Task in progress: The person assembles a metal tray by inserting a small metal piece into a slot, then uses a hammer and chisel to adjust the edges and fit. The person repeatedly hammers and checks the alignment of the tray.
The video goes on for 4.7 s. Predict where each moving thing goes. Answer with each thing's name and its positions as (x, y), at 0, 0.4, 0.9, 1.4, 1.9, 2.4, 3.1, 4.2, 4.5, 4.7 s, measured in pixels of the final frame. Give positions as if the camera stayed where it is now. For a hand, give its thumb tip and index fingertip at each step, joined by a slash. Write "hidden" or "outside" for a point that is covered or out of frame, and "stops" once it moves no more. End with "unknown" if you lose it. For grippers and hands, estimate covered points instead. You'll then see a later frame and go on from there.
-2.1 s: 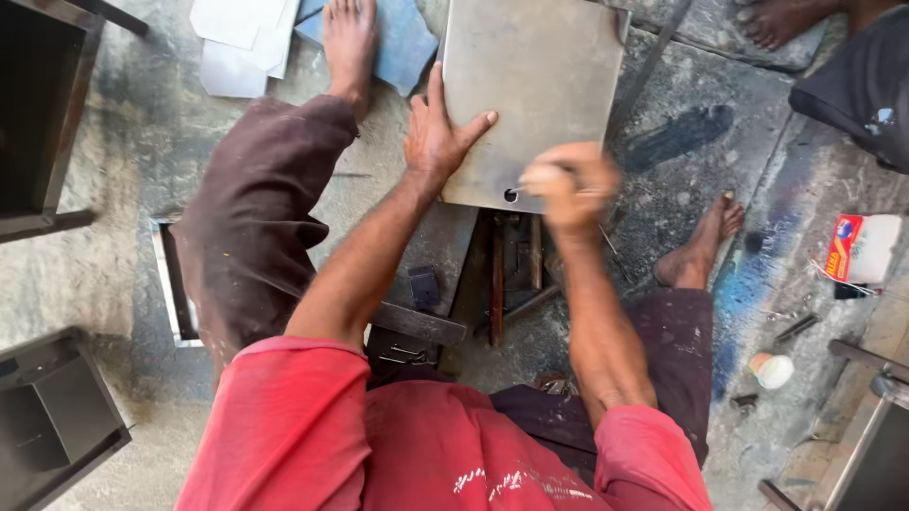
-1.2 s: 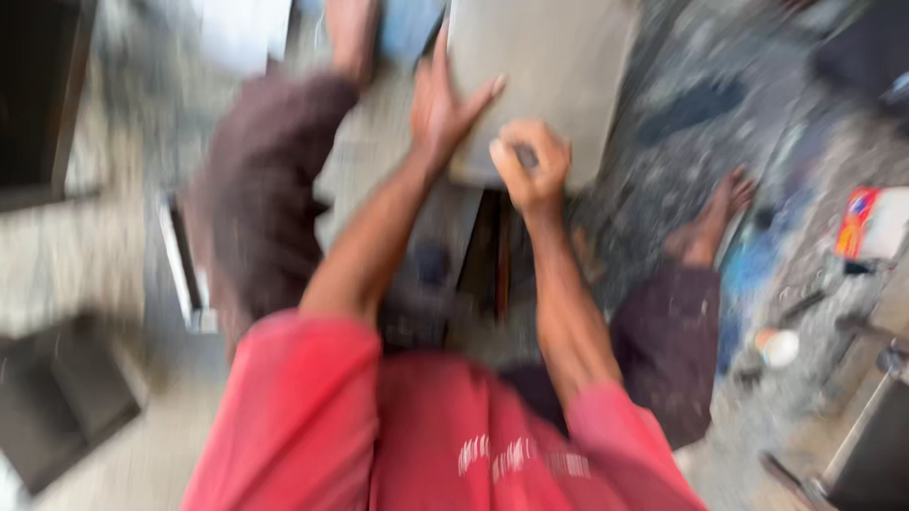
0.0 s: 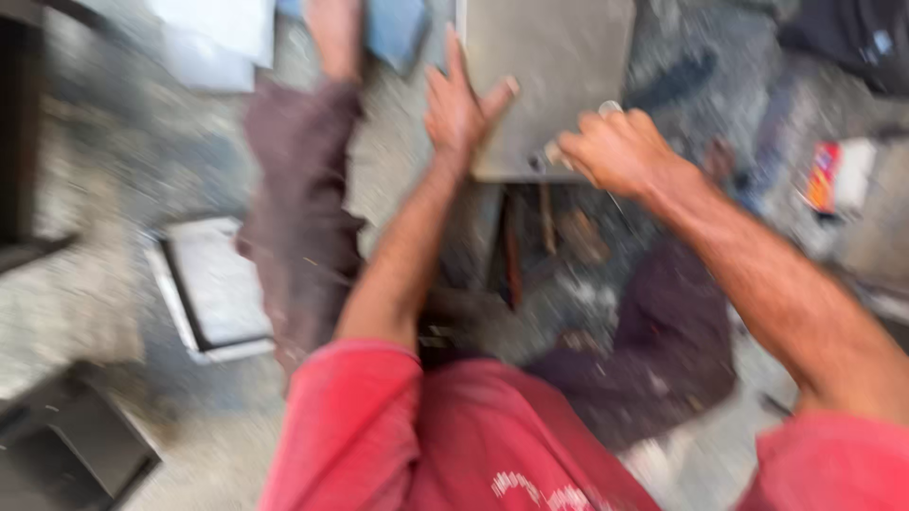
shallow steel tray with hole and slot: (547, 74) (545, 74) (543, 70) (542, 96) (540, 78) (537, 79) (528, 103) (570, 220) (546, 215) (546, 212)
metal file with wooden handle: (560, 153) (560, 156) (556, 159) (566, 163) (577, 156) (562, 166) (619, 169) (748, 276) (679, 247) (692, 258)
left hand: (520, 83)/(445, 19) (519, 83)/(444, 18) (517, 92)/(448, 27) (513, 85)/(451, 32) (514, 87)/(441, 24) (516, 85)/(441, 21) (496, 89)/(439, 43) (478, 202)/(507, 169) (492, 194)/(532, 153) (485, 187)/(475, 155)
right hand: (578, 164)/(570, 154) (576, 165)/(564, 152) (570, 154)/(580, 141) (563, 170)/(584, 161) (561, 156)/(588, 154) (552, 162)/(584, 150) (569, 175)/(581, 164) (654, 297)/(688, 278) (617, 277)/(646, 262) (624, 288)/(647, 263)

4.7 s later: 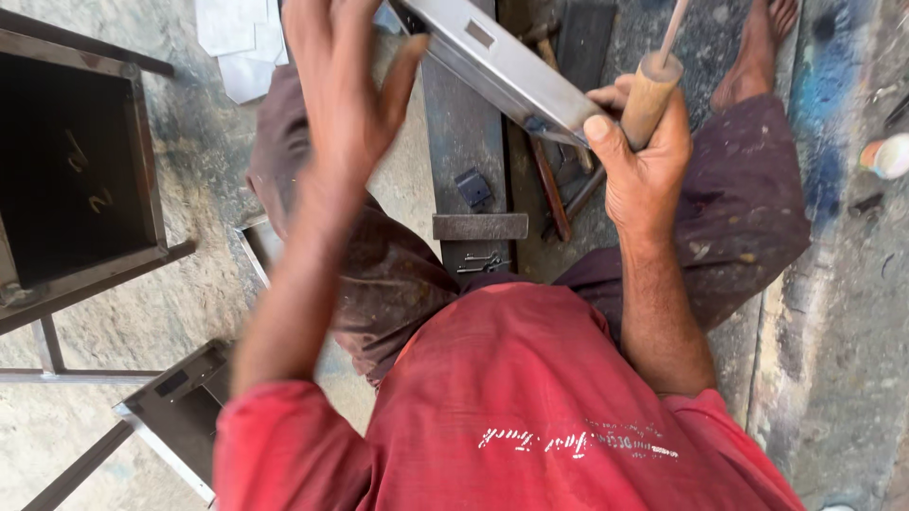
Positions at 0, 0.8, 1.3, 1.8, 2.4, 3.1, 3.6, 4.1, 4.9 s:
shallow steel tray with hole and slot: (490, 64) (492, 48) (446, 48) (451, 59) (438, 66) (456, 49) (466, 48) (476, 54) (477, 55)
metal file with wooden handle: (662, 60) (624, 68) (516, 154) (446, 169) (424, 182) (526, 142) (583, 142) (597, 149) (603, 152)
small blue metal lock: (473, 187) (464, 113) hidden hidden hidden hidden (442, 58) hidden hidden
left hand: (416, 52)/(377, 8) (480, 143)/(455, 99) (447, 94)/(430, 57) (426, 118)/(400, 87) (415, 117)/(393, 98) (470, 90)/(461, 47) (486, 84)/(470, 27) (489, 88)/(470, 28) (494, 91)/(471, 27)
right hand: (592, 119)/(622, 90) (561, 138)/(582, 128) (489, 179)/(514, 149) (468, 209)/(509, 176) (452, 220)/(494, 190) (500, 177)/(518, 142) (522, 187)/(543, 149) (526, 193)/(547, 154) (530, 197)/(548, 159)

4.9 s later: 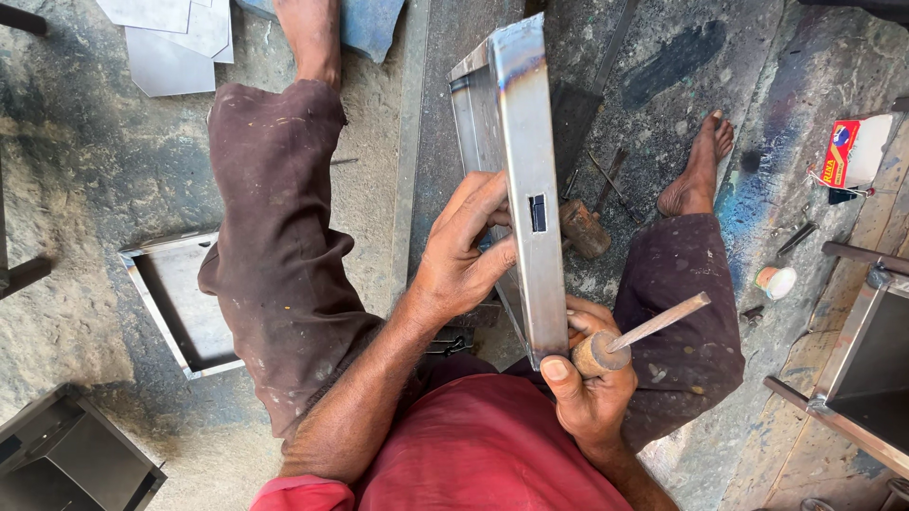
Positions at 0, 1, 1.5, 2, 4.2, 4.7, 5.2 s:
shallow steel tray with hole and slot: (517, 193) (521, 189) (516, 189) (517, 187) (524, 219) (523, 203) (526, 192)
metal file with wooden handle: (633, 335) (640, 324) (624, 307) (626, 296) (618, 296) (646, 297) (668, 289)
small blue metal lock: hidden (500, 204) (448, 268) (445, 275) stops
left hand: (533, 244)/(523, 170) (519, 229)/(505, 160) (446, 285)/(435, 262) (457, 150)/(410, 83) (608, 44)/outside (594, 45)/outside (638, 39)/outside
right hand: (550, 362)/(568, 314) (559, 359)/(571, 307) (561, 350)/(568, 304) (560, 344)/(572, 300) (612, 349)/(613, 299) (705, 404)/(694, 336) (691, 346)/(708, 297)

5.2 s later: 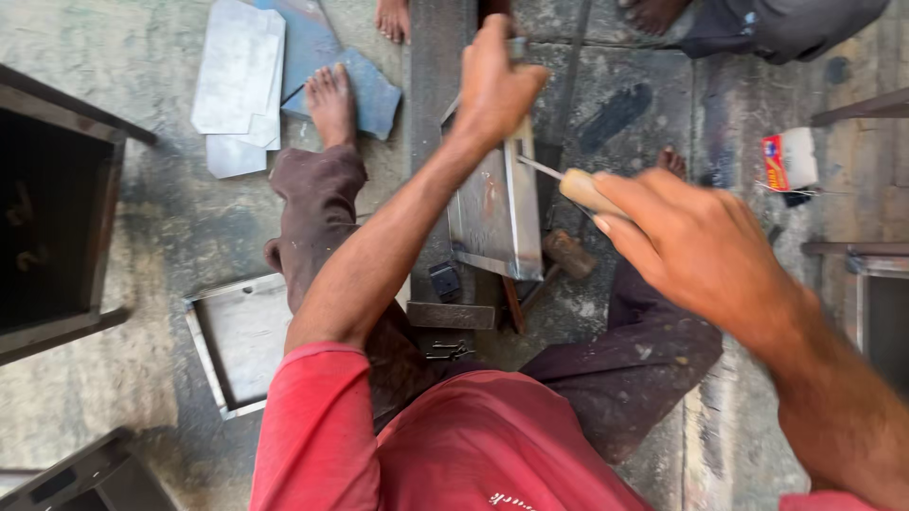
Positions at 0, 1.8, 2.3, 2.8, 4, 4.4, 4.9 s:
shallow steel tray with hole and slot: (494, 185) (390, 100) (380, 107) (375, 109) (394, 87) stops
metal file with wooden handle: (571, 182) (482, 184) (474, 192) (471, 165) (479, 162) (474, 185) (479, 165)
left hand: (544, 66)/(520, 31) (500, 135)/(499, 118) (503, 126)/(494, 125) (501, 127)/(490, 125) (508, 109)/(500, 99) stops
right hand: (599, 222)/(597, 180) (489, 191)/(491, 182) (481, 203)/(487, 193) (481, 192)/(484, 184) (482, 174)/(483, 166) stops

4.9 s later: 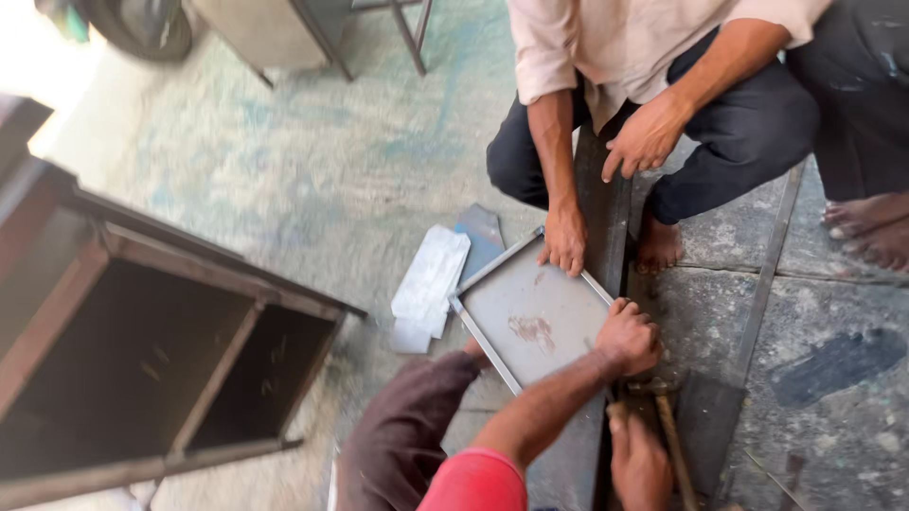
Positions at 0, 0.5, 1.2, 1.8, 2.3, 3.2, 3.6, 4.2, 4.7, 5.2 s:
metal file with wooden handle: (615, 405) (616, 402) (620, 430) (622, 433) (618, 411) (626, 414) (612, 414) (623, 408) (631, 424) (623, 437)
left hand: (660, 347)/(646, 341) (667, 355)/(655, 343) (668, 355)/(657, 341) (662, 358)/(648, 348) (666, 356)/(657, 345) (668, 358)/(657, 345) stops
right hand: (616, 416)/(621, 408) (621, 434)/(623, 424) (625, 424)/(631, 411) (625, 423)/(629, 414) (628, 425)/(632, 413) (628, 422)/(634, 418) (617, 424)/(621, 417) (636, 425)/(639, 415) (632, 430)/(633, 420) (625, 427)/(628, 416)

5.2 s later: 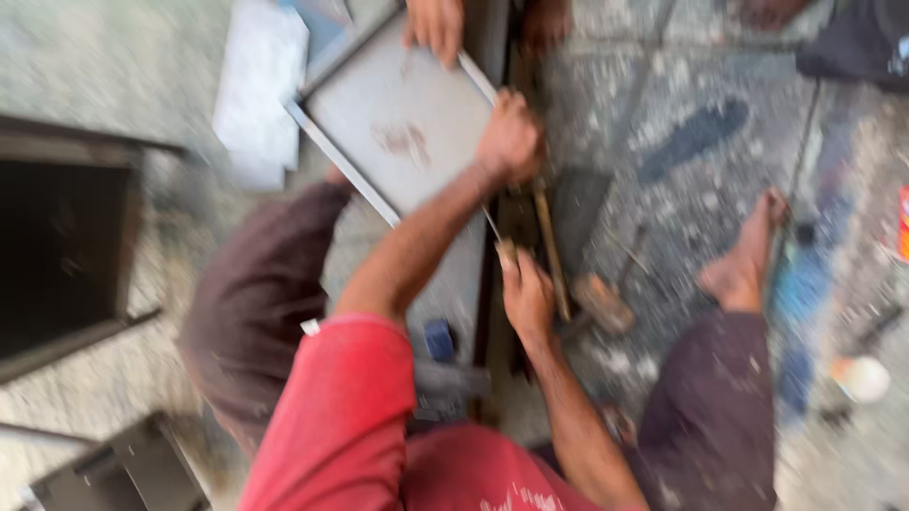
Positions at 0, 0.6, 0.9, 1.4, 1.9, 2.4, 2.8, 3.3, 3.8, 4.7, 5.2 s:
shallow steel tray with hole and slot: (398, 114) (394, 114) (393, 115) (399, 115) (395, 115) (400, 117) (400, 128) (413, 143) (413, 143) (515, 224) (483, 225)
metal file with wooden handle: (498, 237) (494, 218) (503, 221) (496, 238) (493, 231) (501, 212) (550, 301) (563, 304) (546, 248) (649, 293) (565, 309)
small blue metal lock: (439, 339) (439, 339) (439, 339) (439, 339) (439, 339) (439, 339) (439, 339) (437, 317) (436, 292) (547, 281) (423, 318)
left hand: (547, 151)/(535, 133) (551, 145)/(538, 135) (550, 144)/(539, 134) (547, 151)/(534, 144) (551, 148)/(538, 141) (559, 146)/(546, 132) (539, 158)/(531, 130) (441, 357)/(441, 322) (451, 299)/(433, 263) (536, 272)/(559, 252) (399, 296)/(447, 290)
right hand: (501, 228)/(503, 215) (495, 227)/(500, 221) (499, 228)/(505, 221) (503, 233)/(501, 224) (505, 227)/(512, 219) (509, 222)/(514, 216) (548, 304)/(553, 296) (559, 312)/(577, 305) (500, 262)/(513, 249) (575, 324)/(602, 301) (503, 355)/(533, 305)

